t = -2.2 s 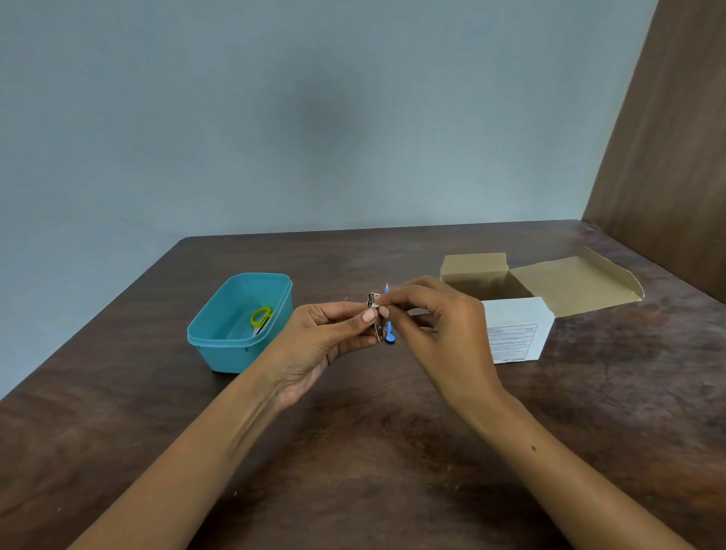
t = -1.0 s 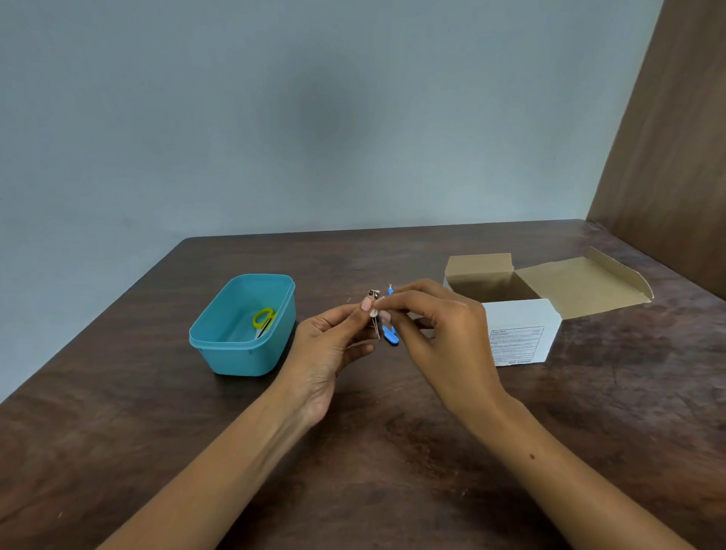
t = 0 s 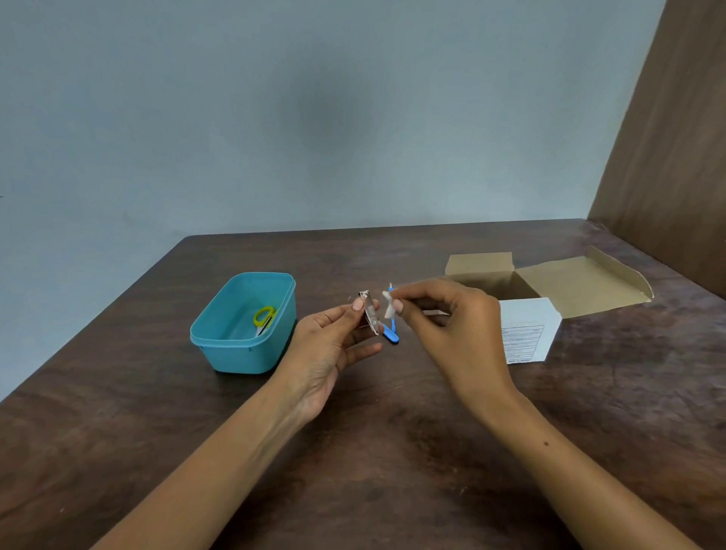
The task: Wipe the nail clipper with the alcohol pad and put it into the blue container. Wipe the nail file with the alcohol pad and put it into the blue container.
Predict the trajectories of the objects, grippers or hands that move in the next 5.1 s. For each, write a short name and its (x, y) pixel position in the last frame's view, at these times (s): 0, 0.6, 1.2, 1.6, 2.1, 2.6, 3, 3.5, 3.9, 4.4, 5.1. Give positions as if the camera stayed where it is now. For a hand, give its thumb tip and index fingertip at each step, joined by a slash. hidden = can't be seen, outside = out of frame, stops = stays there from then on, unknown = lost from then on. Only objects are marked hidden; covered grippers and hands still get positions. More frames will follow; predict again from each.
metal nail clipper: (370, 312) (371, 316) (379, 321) (373, 316) (377, 315) (364, 305) (266, 284) hidden hidden hidden hidden
white alcohol pad: (389, 304) (373, 312) (382, 306) (382, 323) (387, 320) (393, 297) (377, 305) (376, 310) (395, 297) (406, 298) (399, 309)
blue-handled nail file: (385, 330) (385, 330) (385, 330) (385, 330) (385, 330) (385, 330) (385, 330) (385, 330) (385, 330) (377, 325) (363, 336)
left hand: (365, 300)/(382, 303) (368, 305)/(386, 311) (376, 312)/(392, 315) (368, 304)/(383, 306) (371, 304)/(386, 305) (359, 295)/(368, 293) (271, 272)/(274, 271) (267, 298)/(268, 303) (341, 277)/(339, 283) (381, 337)/(399, 316) (364, 342)/(353, 340)
right hand: (395, 303)/(389, 294) (382, 319)/(372, 309) (390, 315)/(378, 304) (391, 325)/(379, 322) (390, 311)/(386, 310) (399, 301)/(396, 297) (385, 308)/(384, 308) (384, 313)/(381, 311) (405, 301)/(400, 300) (415, 301)/(411, 299) (405, 310)/(399, 308)

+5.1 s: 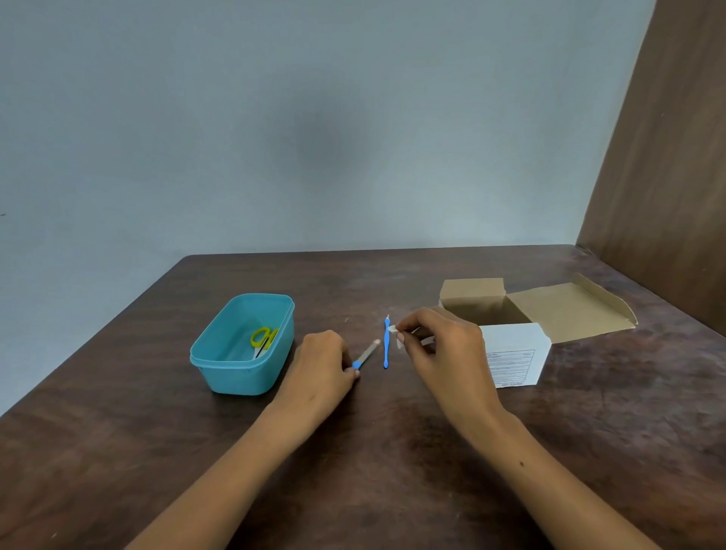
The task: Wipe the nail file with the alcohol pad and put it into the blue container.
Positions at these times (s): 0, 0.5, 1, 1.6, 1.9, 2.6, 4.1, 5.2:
white alcohol pad: (395, 332) (406, 315) (396, 311) (390, 315) (412, 301) (384, 320) (380, 326) (404, 312)
blue-handled nail file: (361, 359) (377, 324) (388, 324) (382, 324) (390, 327) (387, 326) (381, 326) (381, 329)
left hand: (360, 364)/(349, 361) (370, 339)/(364, 341) (388, 340)/(386, 334) (380, 337)/(383, 330) (382, 339)/(385, 334) (381, 343)/(381, 318) (380, 340)/(378, 315) (389, 342)/(386, 324)
right hand: (400, 333)/(395, 331) (412, 320)/(411, 320) (406, 323)/(399, 317) (400, 336)/(391, 327) (431, 309)/(418, 302) (392, 333)/(387, 327) (391, 337)/(381, 327) (402, 316)/(406, 305)

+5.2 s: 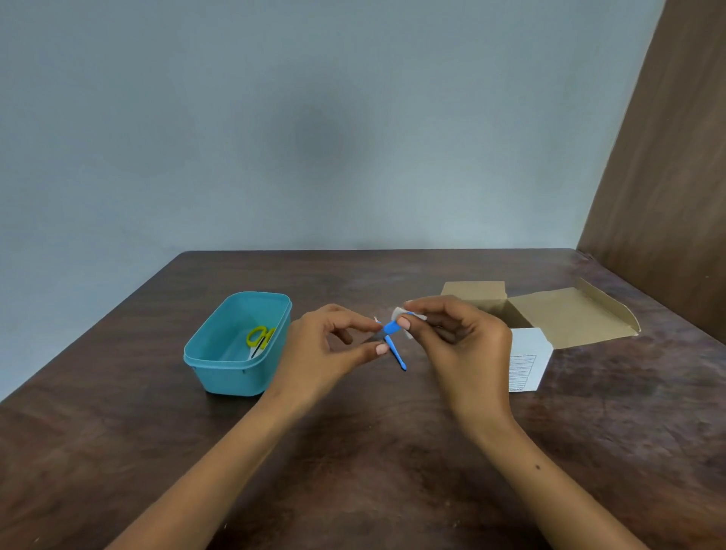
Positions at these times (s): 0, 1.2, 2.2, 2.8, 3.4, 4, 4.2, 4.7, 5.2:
white alcohol pad: (404, 314) (396, 307) (382, 331) (388, 319) (387, 317) (382, 338) (383, 350) (400, 318) (405, 311)
blue-handled nail file: (382, 333) (385, 333) (386, 333) (387, 331) (387, 329) (386, 332) (391, 332) (396, 322) (398, 322)
left hand: (388, 344)/(386, 326) (388, 347)/(387, 341) (391, 365)/(391, 336) (391, 364)/(374, 329) (387, 362)/(359, 325) (383, 360)/(350, 323) (386, 360)/(355, 326) (389, 351)/(394, 346) (389, 346)/(396, 338)
right hand: (402, 318)/(407, 308) (406, 326)/(396, 310) (391, 340)/(384, 334) (403, 327)/(399, 320) (400, 330)/(395, 321) (390, 346)/(375, 328) (391, 348)/(374, 339) (388, 327)/(401, 314) (399, 317)/(422, 295)

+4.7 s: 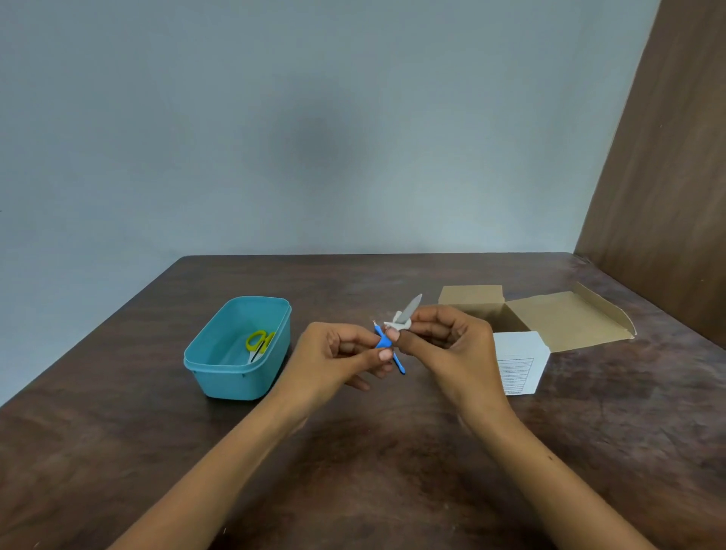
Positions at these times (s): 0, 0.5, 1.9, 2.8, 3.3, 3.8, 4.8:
white alcohol pad: (398, 322) (403, 315) (418, 305) (380, 337) (382, 333) (382, 329) (430, 304)
blue-handled nail file: (395, 327) (396, 327) (393, 326) (380, 333) (381, 331) (381, 337) (389, 330)
left hand: (388, 355)/(393, 350) (387, 350)/(394, 342) (379, 347)/(389, 337) (374, 349)/(383, 343) (375, 346)/(383, 341) (378, 350)/(387, 345) (378, 349)/(377, 338)
right hand: (387, 331)/(400, 318) (397, 321)/(420, 299) (412, 311)/(425, 296) (387, 334)/(379, 326) (388, 334)/(380, 327) (389, 331)/(386, 327) (431, 302)/(429, 298)

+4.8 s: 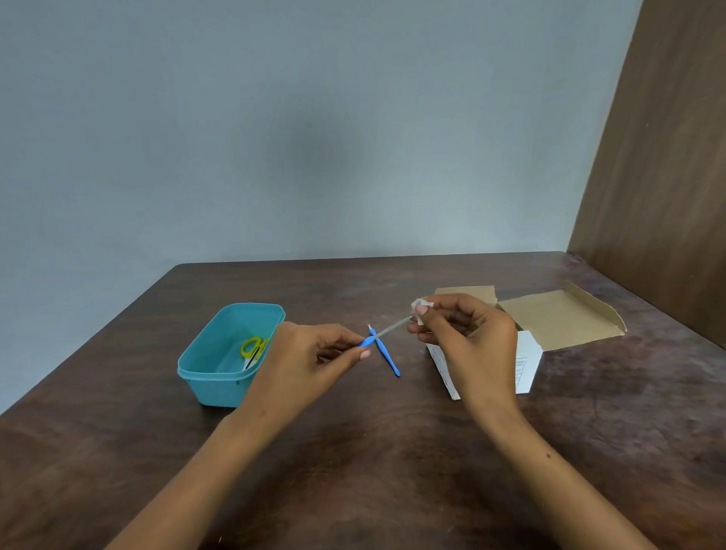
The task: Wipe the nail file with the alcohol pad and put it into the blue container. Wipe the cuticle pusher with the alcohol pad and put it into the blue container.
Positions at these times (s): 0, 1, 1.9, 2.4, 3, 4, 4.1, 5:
white alcohol pad: (421, 306) (425, 304) (373, 335) (387, 326) (399, 321) (387, 340) (385, 342) (379, 351)
blue-handled nail file: (381, 333) (386, 334) (244, 335) hidden hidden hidden hidden hidden
blue cuticle pusher: (385, 352) (385, 352) (385, 352) (385, 352) (382, 353) (363, 342) (365, 345) (366, 331)
left hand: (371, 353)/(369, 341) (367, 346)/(375, 353) (250, 331)/(242, 338) (314, 307)/(304, 325) (400, 379)/(405, 364) (352, 355)/(365, 352) (360, 354)/(369, 349) (363, 348)/(371, 340)
right hand: (422, 304)/(420, 301) (428, 304)/(425, 297) (380, 336)/(374, 332) (393, 328)/(386, 323) (408, 322)/(400, 317) (392, 338)/(386, 331) (389, 338)/(389, 335) (382, 335)/(389, 337)

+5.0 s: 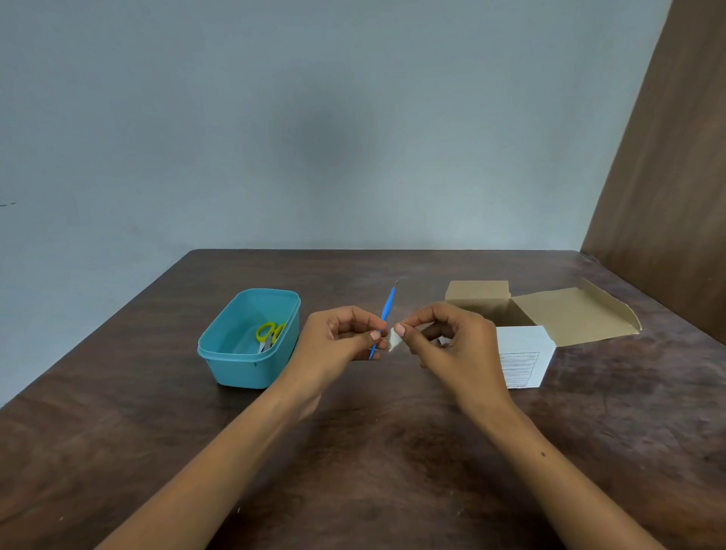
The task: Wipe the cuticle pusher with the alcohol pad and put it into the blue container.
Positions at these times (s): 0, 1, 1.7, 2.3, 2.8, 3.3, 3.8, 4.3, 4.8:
white alcohol pad: (395, 339) (395, 330) (392, 327) (405, 314) (405, 313) (404, 315) (395, 321) (377, 363) (378, 361)
blue cuticle pusher: (383, 319) (384, 315) (403, 317) (421, 303) (425, 299) (424, 298) (417, 303) (389, 327) (378, 316)
left hand: (378, 336)/(386, 328) (382, 338)/(385, 325) (392, 342)/(378, 325) (389, 335)/(393, 332) (393, 329)/(400, 332) (395, 331)/(401, 335) (391, 331)/(399, 338) (391, 336)/(391, 342) (384, 322)/(386, 338)
right hand: (398, 324)/(405, 326) (399, 325)/(397, 322) (389, 328)/(414, 325) (403, 317)/(433, 303) (407, 312)/(445, 294) (405, 310)/(439, 290) (395, 321)/(424, 302) (374, 359)/(405, 325) (372, 351)/(408, 330)

